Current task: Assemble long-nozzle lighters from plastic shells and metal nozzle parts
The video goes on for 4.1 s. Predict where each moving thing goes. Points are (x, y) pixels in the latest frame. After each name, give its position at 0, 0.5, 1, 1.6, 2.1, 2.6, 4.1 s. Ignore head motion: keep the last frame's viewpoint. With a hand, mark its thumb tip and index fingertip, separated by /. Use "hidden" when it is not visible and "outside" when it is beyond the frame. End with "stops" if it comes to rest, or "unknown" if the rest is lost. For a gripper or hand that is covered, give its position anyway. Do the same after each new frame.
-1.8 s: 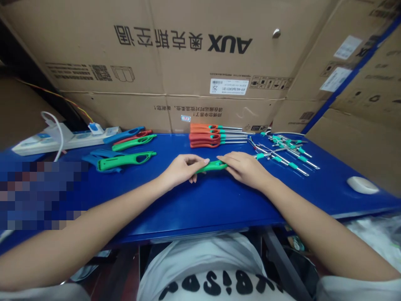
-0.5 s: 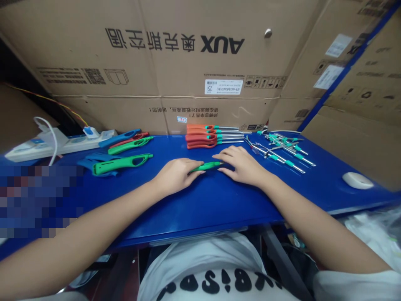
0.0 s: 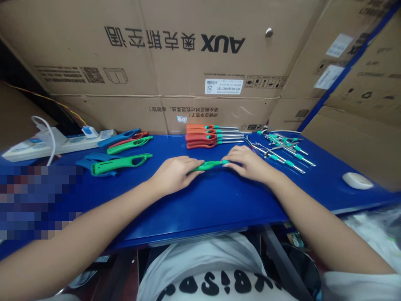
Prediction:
green long-nozzle lighter: (212, 165) (212, 170) (213, 173) (215, 173) (223, 173) (224, 179) (227, 175)
small dark-handled screwdriver: (253, 147) (253, 147) (253, 147) (253, 147) (253, 146) (257, 128) (212, 132)
left hand: (203, 173)/(205, 165) (207, 177)/(209, 170) (206, 179)/(210, 172) (204, 180)/(208, 163) (199, 179)/(205, 171) (195, 190)/(208, 180) (205, 185)/(214, 175)
right hand: (224, 166)/(221, 165) (221, 170)/(217, 169) (222, 172)/(216, 173) (221, 173)/(222, 172) (251, 151)/(255, 148) (251, 129)/(254, 132) (221, 115)/(220, 125)

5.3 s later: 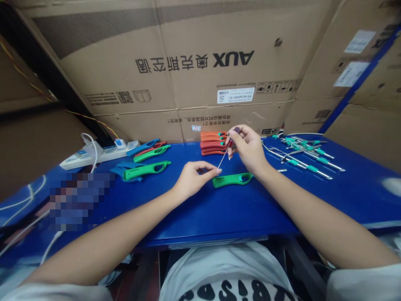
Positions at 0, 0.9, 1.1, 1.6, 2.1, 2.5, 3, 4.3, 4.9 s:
small dark-handled screwdriver: (229, 145) (224, 151) (220, 151) (225, 145) (219, 152) (218, 157) (219, 159) (216, 161) (219, 163)
left hand: (222, 171)/(219, 173) (221, 178)/(221, 180) (220, 176)/(220, 179) (222, 177)/(221, 171) (223, 179)/(220, 165) (221, 188)/(223, 175) (220, 187)/(220, 180) stops
right hand: (227, 129)/(230, 135) (214, 149)/(215, 140) (217, 150)/(210, 138) (221, 144)/(218, 128) (215, 153)/(210, 139) (214, 157)/(208, 144) (210, 162)/(207, 151) (213, 157)/(202, 149) (214, 155)/(207, 149)

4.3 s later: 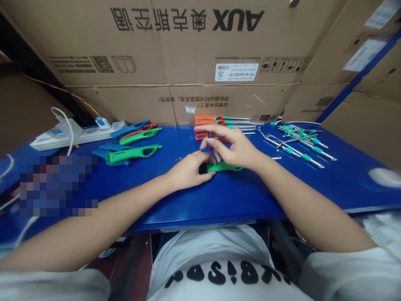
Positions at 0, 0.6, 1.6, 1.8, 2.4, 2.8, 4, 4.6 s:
green long-nozzle lighter: (229, 168) (230, 167) (230, 167) (229, 168) (230, 167) (231, 167) (232, 160) (226, 112)
small dark-handled screwdriver: (211, 145) (213, 147) (213, 147) (212, 148) (212, 146) (213, 146) (253, 101) (292, 120)
left hand: (213, 173)/(213, 167) (212, 173)/(214, 168) (213, 173)/(214, 167) (213, 172)/(214, 167) (212, 173)/(214, 167) (213, 173)/(214, 167) (208, 171)/(211, 158) (199, 121)/(199, 117)
right hand: (207, 141)/(195, 131) (208, 138)/(201, 132) (205, 143)/(201, 138) (208, 143)/(197, 135) (207, 142)/(199, 137) (208, 142)/(197, 137) (253, 91)/(251, 91) (281, 123)/(281, 126)

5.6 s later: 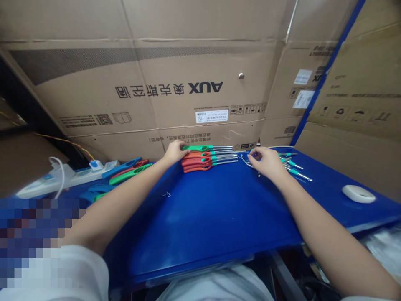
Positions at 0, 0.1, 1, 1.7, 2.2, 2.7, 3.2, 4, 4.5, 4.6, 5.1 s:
small dark-handled screwdriver: (255, 155) (255, 154) (246, 163) (242, 168) stops
blue plastic shell half: (123, 166) (123, 166) (126, 163) (203, 198) (202, 196) (206, 187) (203, 191) stops
metal nozzle with teal collar and wires: hidden hidden hidden hidden hidden hidden hidden (280, 171) (258, 160) (249, 171) (239, 180)
left hand: (189, 151)/(188, 147) (188, 151)/(188, 147) (134, 168)/(126, 167) (201, 208)/(207, 186) (195, 205)/(198, 187) (196, 201)/(198, 183) (202, 202)/(201, 195) (199, 207)/(200, 201) (193, 206)/(195, 202) (191, 206)/(193, 202) (197, 209)/(196, 194)
right hand: (250, 157)/(249, 159) (250, 158)/(249, 159) (243, 163)/(243, 164) (221, 198)/(218, 194) (218, 201)/(219, 196) (219, 179)/(224, 182) (233, 175)/(238, 178) (271, 174)/(273, 174) (251, 160)/(253, 159) (240, 171)/(242, 170) (228, 183)/(227, 181)

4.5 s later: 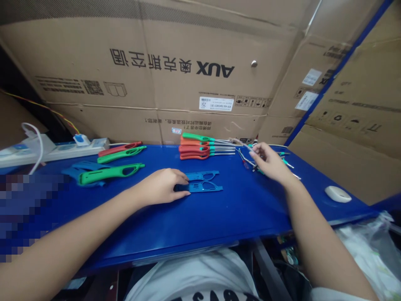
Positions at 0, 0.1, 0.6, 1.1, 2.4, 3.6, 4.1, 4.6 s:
metal nozzle with teal collar and wires: (257, 154) (248, 163) (237, 172) (231, 178) (231, 188) (229, 188) stops
left hand: (189, 192)/(190, 189) (186, 192)/(188, 189) (193, 196)/(192, 181) (202, 179)/(200, 166) (196, 184)/(196, 183) (196, 186)/(199, 186) stops
right hand: (250, 153)/(252, 153) (239, 163)/(241, 162) (227, 173)/(225, 171) (224, 180)/(222, 178) (225, 190)/(224, 190) (224, 188)/(224, 191) stops

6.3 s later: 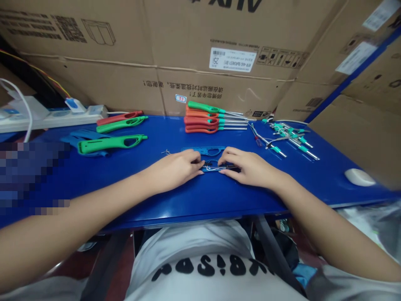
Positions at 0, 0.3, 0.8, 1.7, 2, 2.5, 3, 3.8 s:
left hand: (202, 171)/(202, 168) (201, 171)/(202, 168) (207, 175)/(210, 173) (211, 166)/(209, 172) (209, 181)/(207, 177) (205, 181)/(208, 181) stops
right hand: (222, 171)/(218, 167) (222, 171)/(223, 169) (218, 172)/(216, 169) (219, 174)/(217, 173) (219, 172)/(221, 173) (222, 176)/(220, 178) (222, 181)/(215, 178) (223, 181)/(216, 178)

